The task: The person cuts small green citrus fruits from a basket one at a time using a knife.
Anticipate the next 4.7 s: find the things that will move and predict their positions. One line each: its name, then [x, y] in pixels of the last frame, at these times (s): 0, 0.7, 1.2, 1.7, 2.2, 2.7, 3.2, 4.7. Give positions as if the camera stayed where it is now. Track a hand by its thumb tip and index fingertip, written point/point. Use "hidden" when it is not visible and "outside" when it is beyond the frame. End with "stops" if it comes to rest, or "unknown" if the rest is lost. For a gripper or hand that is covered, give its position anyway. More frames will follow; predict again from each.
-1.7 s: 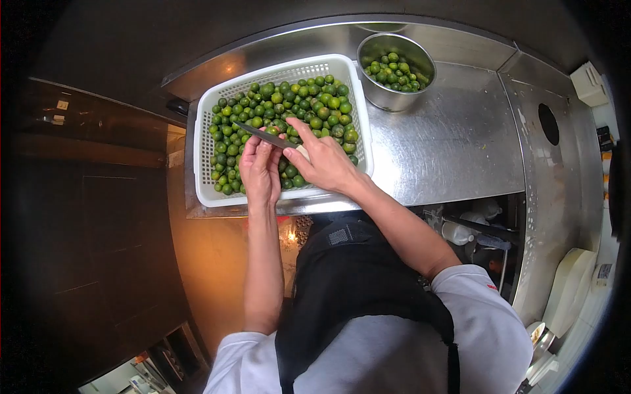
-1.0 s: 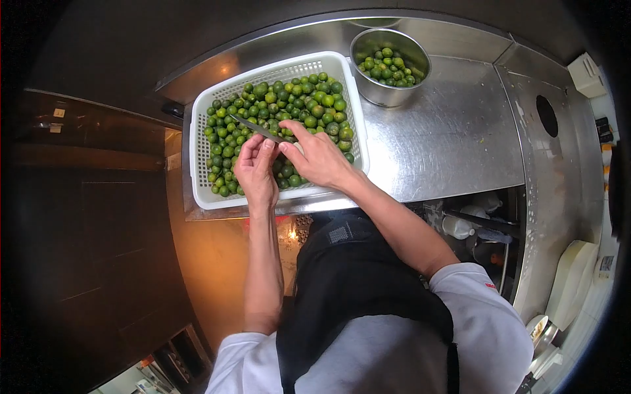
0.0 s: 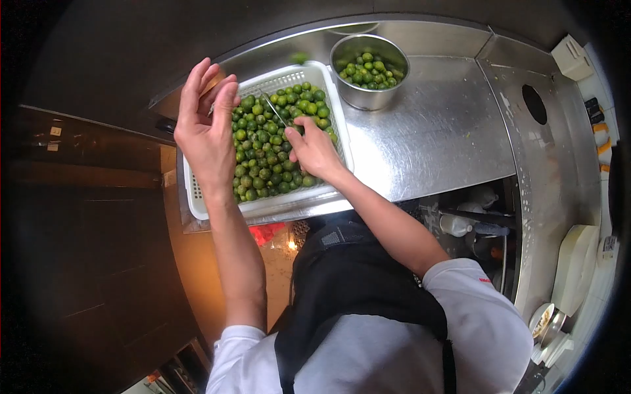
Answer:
knife with pale handle: [285, 125] [279, 127] [269, 146] [268, 149] [267, 145] [268, 136] [293, 129] [268, 148]
small green citrus fruit: hidden [263, 133] [256, 148] [252, 148] [261, 147] [270, 143] [209, 107] hidden
left hand: [224, 89]/[208, 70] [259, 138]/[260, 124] [257, 148]/[255, 135] [250, 146]/[249, 139] [261, 150]/[254, 142] [272, 151]/[263, 139] [220, 111]/[210, 102] [268, 150]/[263, 138]
right hand: [289, 130]/[298, 122] [283, 133]/[290, 123] [274, 151]/[278, 129] [273, 156]/[278, 136] [272, 149]/[273, 137] [273, 141]/[275, 144] [292, 123]/[288, 130] [274, 155]/[275, 138]

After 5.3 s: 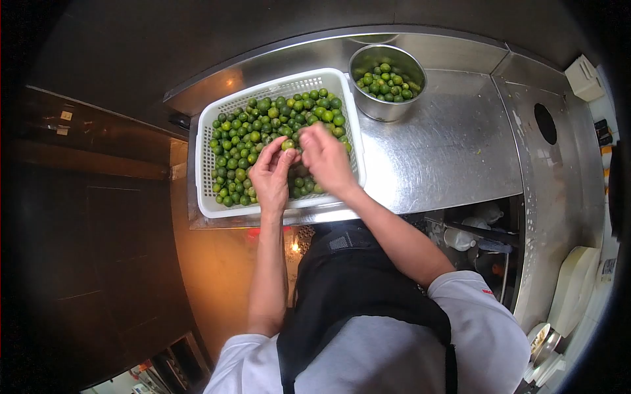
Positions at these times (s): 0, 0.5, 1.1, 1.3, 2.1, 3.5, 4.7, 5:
knife with pale handle: [310, 144] [291, 150] [288, 155] [287, 154] [287, 141] [285, 145] [284, 161] [283, 162]
small green citrus fruit: [288, 146] [273, 148] [270, 151] [270, 151] [280, 146] hidden hidden hidden
small green citrus fruit: hidden hidden hidden hidden hidden [275, 145] [260, 158] [258, 157]
left hand: [289, 152]/[284, 140] [274, 148]/[271, 139] [268, 150]/[266, 143] [270, 150]/[267, 142] [278, 151]/[271, 142] [277, 144]/[275, 134] [258, 156]/[257, 148] [256, 156]/[255, 150]
right hand: [302, 139]/[303, 131] [294, 158]/[302, 130] [292, 160]/[296, 137] [292, 159]/[295, 140] [293, 146]/[294, 137] [291, 150]/[291, 131] [288, 168]/[290, 139] [288, 168]/[288, 143]

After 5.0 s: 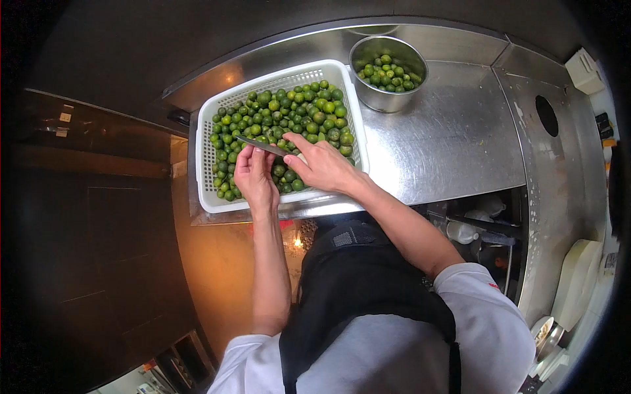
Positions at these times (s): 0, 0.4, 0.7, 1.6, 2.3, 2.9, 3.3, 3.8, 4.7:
knife with pale handle: [285, 154] [286, 149] [283, 142] [320, 132] [312, 123] [289, 142] [302, 110] [289, 146] [288, 137]
small green citrus fruit: [259, 150] [264, 146] [277, 145] hidden hidden hidden hidden hidden hidden
small green citrus fruit: hidden hidden hidden hidden [285, 125] [274, 138] [283, 139] [267, 139] [277, 139]
left hand: [257, 148]/[256, 142] [266, 147]/[260, 141] [278, 150]/[268, 141] [270, 119]/[270, 113] [283, 128]/[284, 114] [270, 137]/[274, 126] [274, 140]/[279, 129] [264, 140]/[265, 130] [274, 140]/[270, 131]
right hand: [290, 159]/[290, 134] [290, 152]/[291, 131] [290, 147]/[288, 133] [320, 117]/[316, 121] [313, 122]/[312, 120] [292, 150]/[289, 126] [302, 132]/[304, 106] [292, 154]/[295, 121] [294, 142]/[294, 125]

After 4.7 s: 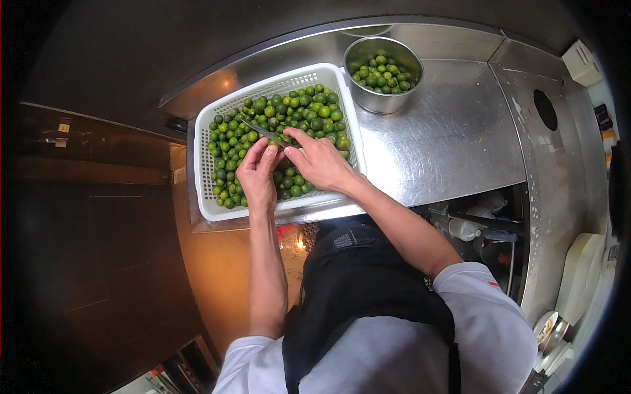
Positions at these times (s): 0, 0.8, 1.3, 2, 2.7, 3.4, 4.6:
knife with pale handle: [284, 144] [318, 134] [321, 135] [289, 142] [288, 144] [290, 138] [288, 139]
small green citrus fruit: [273, 146] [340, 33] hidden hidden hidden hidden hidden
left hand: [270, 148]/[266, 139] [248, 90]/[239, 72] [275, 142]/[269, 133] [277, 139]/[276, 126] [269, 138]/[269, 126] [273, 136]/[269, 128] [276, 139]/[271, 131]
right hand: [290, 150]/[290, 131] [318, 122]/[317, 123] [320, 122]/[319, 121] [295, 150]/[293, 126] [294, 151]/[302, 119] [294, 145]/[297, 124] [293, 148]/[294, 129]

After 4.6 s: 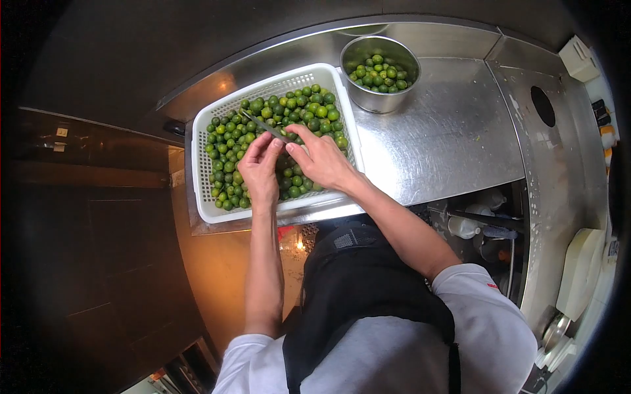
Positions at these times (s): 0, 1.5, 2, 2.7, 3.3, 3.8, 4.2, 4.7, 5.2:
knife with pale handle: [285, 140] [315, 132] [305, 126] [287, 146] [284, 142] [291, 135] [311, 135] [316, 132] [294, 135]
small green citrus fruit: hidden hidden [275, 124] [272, 141] [277, 141] [284, 142] [224, 112] hidden hidden
left hand: [273, 140]/[268, 132] [245, 97]/[243, 89] [274, 127]/[276, 115] [270, 141]/[272, 132] [276, 144]/[274, 136] [280, 146]/[278, 136] [233, 123]/[216, 108] [266, 118]/[262, 107] [277, 140]/[281, 126]
right hand: [290, 148]/[291, 130] [315, 122]/[310, 127] [308, 130]/[309, 123] [292, 154]/[294, 132] [292, 148]/[293, 131] [293, 138]/[290, 142] [311, 125]/[306, 130] [316, 123]/[311, 132] [298, 141]/[299, 129]

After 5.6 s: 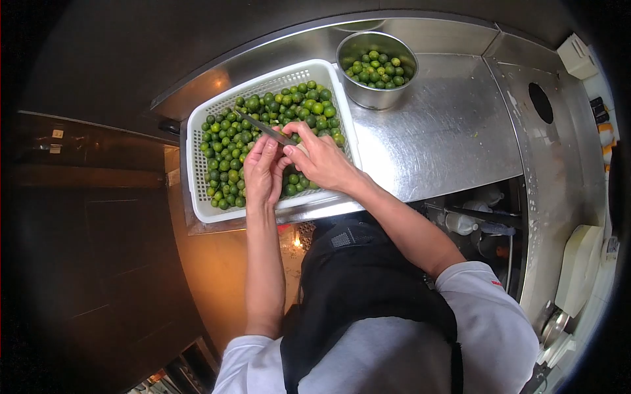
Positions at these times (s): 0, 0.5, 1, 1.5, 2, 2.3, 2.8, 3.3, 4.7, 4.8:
knife with pale handle: [286, 140] [302, 131] [281, 148] [279, 150] [281, 145] [283, 135] [309, 133] [314, 129] [286, 141] [284, 142]
small green citrus fruit: [277, 139] [280, 144] [263, 145] [256, 145] [268, 144] [274, 139] [227, 85] hidden hidden hidden
left hand: [270, 141]/[276, 129] [270, 146]/[274, 133] [261, 145]/[258, 133] [255, 145]/[253, 136] [264, 146]/[257, 136] [271, 145]/[265, 133] [223, 98]/[207, 84] [271, 111]/[272, 98] [263, 135]/[262, 126] [261, 135]/[261, 127]
right hand: [289, 148]/[288, 131] [295, 137]/[295, 121] [287, 156]/[287, 127] [286, 157]/[285, 132] [287, 151]/[285, 132] [288, 142]/[282, 130] [308, 120]/[303, 127] [311, 118]/[307, 122] [289, 149]/[293, 120] [288, 151]/[291, 123]

